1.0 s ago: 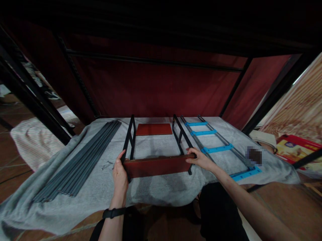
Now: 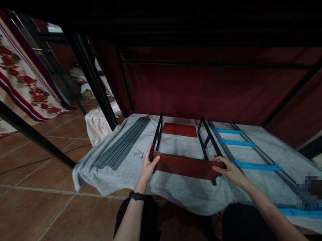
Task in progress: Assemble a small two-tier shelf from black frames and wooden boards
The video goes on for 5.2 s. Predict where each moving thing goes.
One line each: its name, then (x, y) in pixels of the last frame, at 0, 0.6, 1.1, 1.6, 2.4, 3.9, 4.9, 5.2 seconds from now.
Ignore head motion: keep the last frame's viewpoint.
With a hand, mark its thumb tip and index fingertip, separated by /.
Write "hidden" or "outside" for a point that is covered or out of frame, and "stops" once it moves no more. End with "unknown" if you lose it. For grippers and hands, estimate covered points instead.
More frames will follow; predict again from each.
small screw: hidden hidden hidden hidden (137, 150) (151, 154) stops
left hand: (159, 156)/(151, 145) (159, 156)/(151, 145) (159, 156)/(151, 145) (139, 159)/(137, 149) (138, 151)/(138, 152) (150, 155)/(152, 154) (150, 153)/(150, 153) (149, 153)/(149, 153)
right hand: (214, 167)/(213, 163) (214, 168)/(211, 164) (213, 169)/(209, 161) (213, 169)/(211, 165) (219, 172)/(216, 168) (218, 173)/(215, 166) (182, 160)/(178, 157) (181, 161)/(177, 158)

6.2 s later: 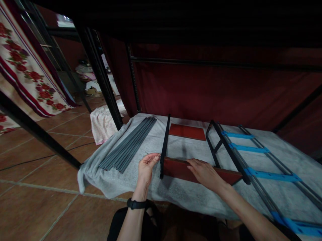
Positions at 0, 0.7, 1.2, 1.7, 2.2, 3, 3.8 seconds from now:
right hand: (190, 167)/(185, 163) (190, 166)/(185, 163) (184, 166)/(180, 160) (168, 160)/(164, 160) stops

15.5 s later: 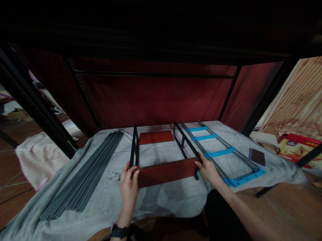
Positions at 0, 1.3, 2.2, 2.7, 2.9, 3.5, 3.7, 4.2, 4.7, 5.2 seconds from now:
small screw: hidden hidden hidden hidden hidden (113, 182) (116, 179) (185, 203) (208, 164) (201, 158)
left hand: (137, 172)/(137, 168) (127, 173)/(130, 171) (127, 172)/(129, 174) (127, 173)/(129, 174) (109, 179)/(112, 178) (111, 182)/(111, 182) (114, 179)/(115, 180) (190, 203)/(188, 212) (186, 178)/(185, 175) (197, 163)/(196, 155)
right hand: (197, 161)/(198, 152) (196, 166)/(196, 160) (197, 166)/(196, 160) (197, 166)/(196, 159) (197, 166)/(197, 155) unknown

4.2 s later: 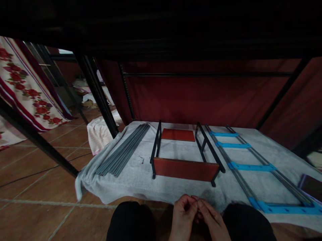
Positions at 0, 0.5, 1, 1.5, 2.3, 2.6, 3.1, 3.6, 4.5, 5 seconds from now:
red-brown wooden board: (185, 169) (185, 169) (179, 167) stops
small screw: (197, 200) (230, 173) (223, 164) (222, 163) stops
left hand: (202, 201)/(199, 209) (202, 178)/(201, 174) (217, 168)/(217, 160) (219, 170)/(216, 158) (212, 167)/(213, 158) (213, 164)/(214, 164) stops
right hand: (199, 207)/(193, 201) (233, 175)/(227, 172) (226, 166)/(220, 165) (225, 164)/(220, 164) (222, 163)/(220, 163) (222, 161)/(219, 163) (223, 162)/(219, 165) (225, 163)/(220, 163) (226, 165)/(222, 164) (223, 165)/(218, 165)

